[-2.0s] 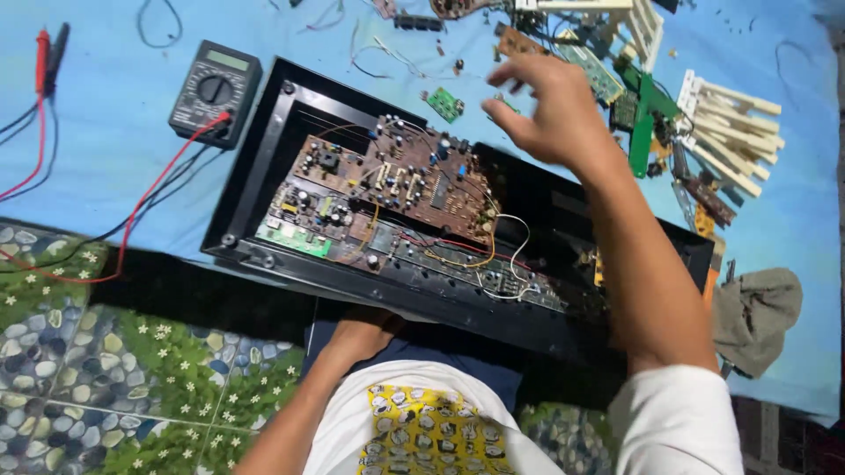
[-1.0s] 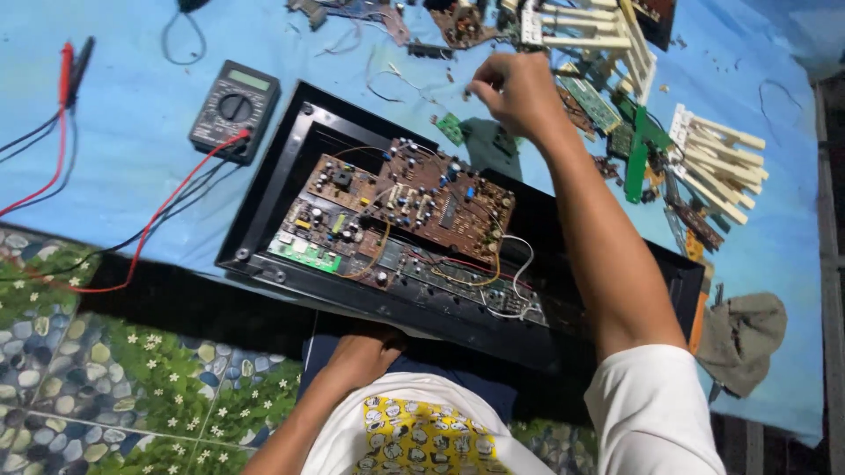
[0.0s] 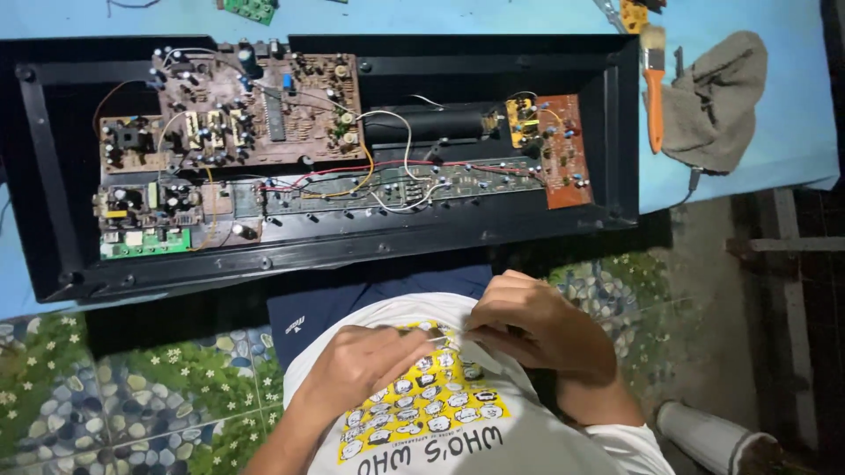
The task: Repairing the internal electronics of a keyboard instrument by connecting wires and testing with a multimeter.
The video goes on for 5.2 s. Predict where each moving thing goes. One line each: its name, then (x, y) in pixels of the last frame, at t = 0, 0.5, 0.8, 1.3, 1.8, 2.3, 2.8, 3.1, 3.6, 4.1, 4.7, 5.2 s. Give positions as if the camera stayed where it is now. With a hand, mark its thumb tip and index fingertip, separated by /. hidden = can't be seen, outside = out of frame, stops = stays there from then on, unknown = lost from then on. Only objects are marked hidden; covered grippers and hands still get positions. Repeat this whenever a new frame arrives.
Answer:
thin white wire: (446, 338) (452, 320) (440, 337) (436, 328) (428, 325) (431, 322) (434, 318) (436, 320) (399, 321) (353, 327) (198, 276) (193, 271)
left hand: (423, 348)/(424, 337) (412, 335)/(416, 307) (427, 364)/(421, 345) (407, 343)/(410, 337) (396, 342)/(401, 333) (391, 346)/(396, 338) (390, 345)/(395, 335) (391, 347)/(395, 339) (387, 342)/(382, 343) (358, 345)/(357, 342) (280, 281)/(246, 266) (278, 274)/(238, 264)
right hand: (475, 339)/(470, 331) (487, 331)/(483, 323) (467, 328)/(465, 324) (503, 345)/(498, 324) (484, 327)/(475, 312) (481, 320)/(477, 308) (492, 316)/(487, 300) (502, 314)/(492, 307) (435, 339)/(424, 311) (387, 327)/(366, 311) (232, 247)/(222, 240) (200, 233)/(206, 217)

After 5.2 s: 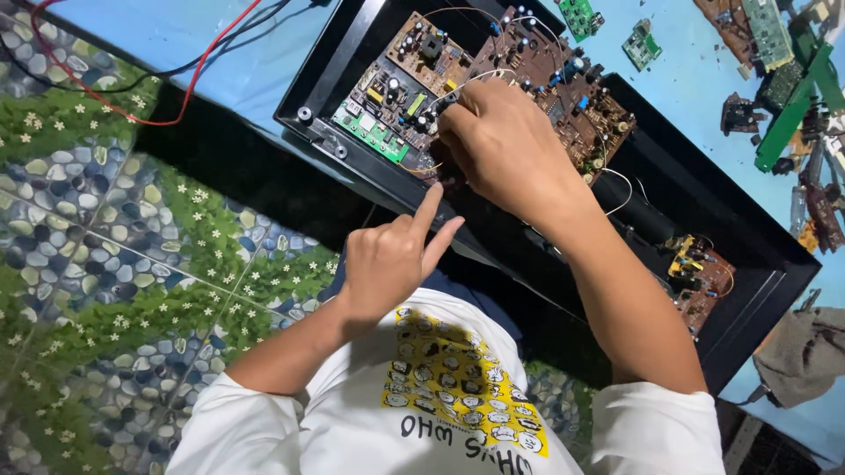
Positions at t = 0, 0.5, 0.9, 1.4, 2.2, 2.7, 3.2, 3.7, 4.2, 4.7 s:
thin white wire: (460, 179) (451, 169) (444, 161) (438, 164) (437, 166) stops
right hand: (442, 136)/(459, 128) (445, 142)/(460, 133) (465, 158)/(471, 148) (454, 159)/(459, 152) (459, 164)/(459, 154) (453, 161)/(456, 153) (457, 167)/(456, 156) (457, 169)/(458, 159) (453, 168)/(452, 160) (449, 171)/(447, 162)

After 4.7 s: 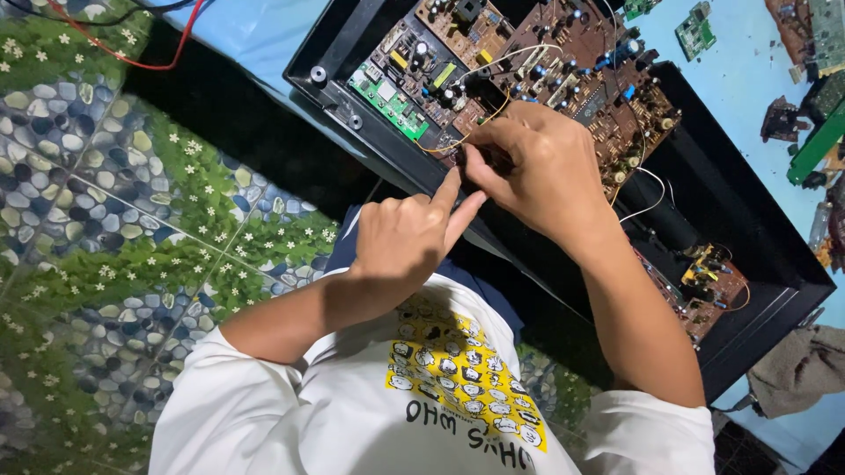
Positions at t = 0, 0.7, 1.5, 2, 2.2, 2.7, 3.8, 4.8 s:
thin white wire: (458, 144) (472, 149) (487, 155) stops
left hand: (475, 200)/(443, 165) (472, 200)/(449, 172) (481, 205)/(455, 179) stops
right hand: (477, 151)/(477, 140) (471, 149)/(472, 134) (469, 159)/(475, 154) (464, 161)/(469, 156) stops

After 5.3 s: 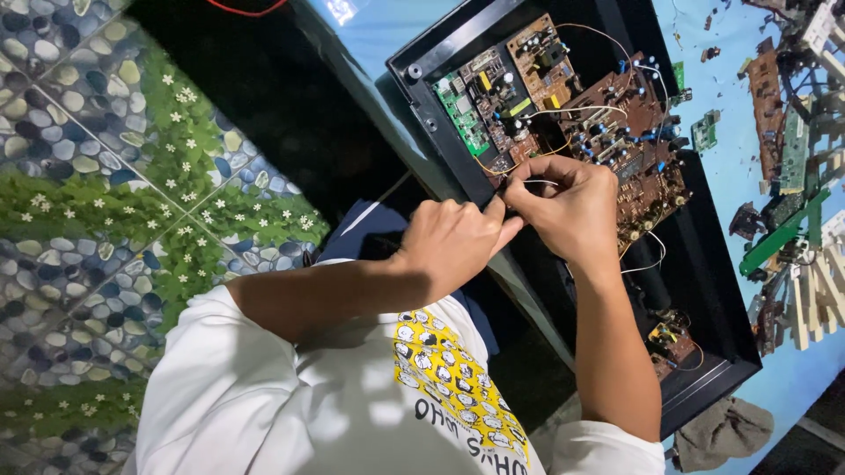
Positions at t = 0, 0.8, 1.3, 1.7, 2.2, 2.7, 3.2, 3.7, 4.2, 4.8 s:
thin white wire: (539, 182) (537, 182) (536, 180) (533, 182) (532, 188) (531, 199) (535, 194) (528, 188) hidden hidden
left hand: (516, 223)/(489, 209) (517, 220)/(490, 218) (515, 221)/(490, 218) (515, 224)/(495, 211) (508, 220)/(498, 196) (499, 216)/(491, 197) (499, 215)/(494, 198) (501, 215)/(496, 200) (501, 215)/(501, 198) (504, 217)/(503, 197)
right hand: (511, 187)/(514, 183) (516, 183)/(517, 178) (515, 185)/(518, 181) (513, 187)/(517, 186) (548, 195)/(550, 190) (542, 209)/(545, 199) (546, 199)/(548, 194) (540, 193)/(541, 188) (529, 187)/(532, 180) (524, 187)/(527, 183)

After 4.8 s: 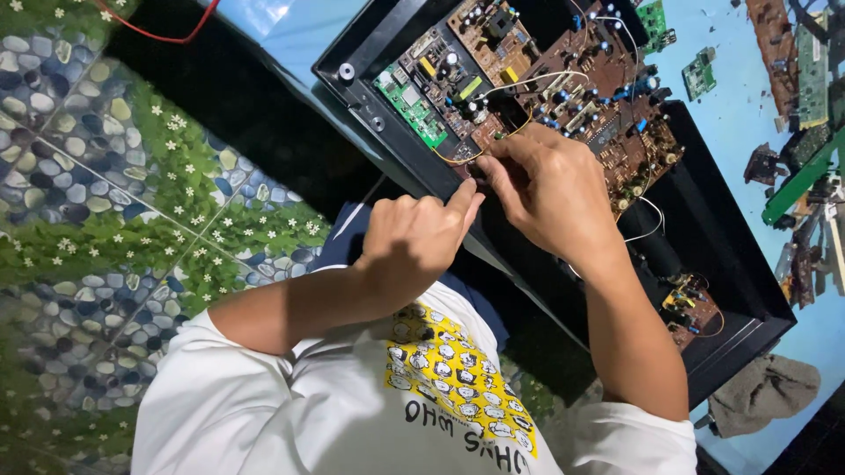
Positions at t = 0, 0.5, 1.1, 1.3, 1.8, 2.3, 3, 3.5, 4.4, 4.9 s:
thin white wire: hidden hidden (480, 180) (487, 190) (495, 201) (518, 213) (517, 214) (517, 214) (517, 223) (520, 223)
small brown circuit board with capacitor: (470, 166) (470, 166) (470, 174) (476, 181) (494, 194) stops
left hand: (472, 200)/(468, 178) (469, 199)/(467, 180) (472, 209)/(463, 188) (476, 216)/(467, 197) (474, 205)/(482, 243) (477, 207)/(490, 206) stops
right hand: (486, 166)/(491, 159) (486, 165)/(490, 166) (495, 186)/(495, 180) (501, 198)/(498, 193) (506, 208)/(503, 210) (508, 200)/(508, 207) (505, 201)/(507, 212) (502, 200)/(504, 212) (506, 197)/(502, 210) (509, 198)/(506, 211)

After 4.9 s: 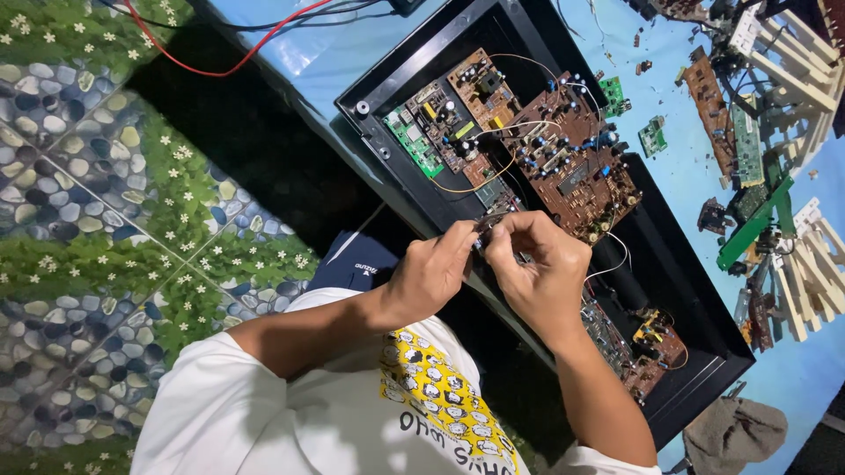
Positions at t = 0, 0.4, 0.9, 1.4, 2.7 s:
left hand: (475, 237)/(487, 231) (477, 239)/(488, 229) (478, 238)/(492, 228) (480, 239)/(492, 228) (475, 228)/(480, 252)

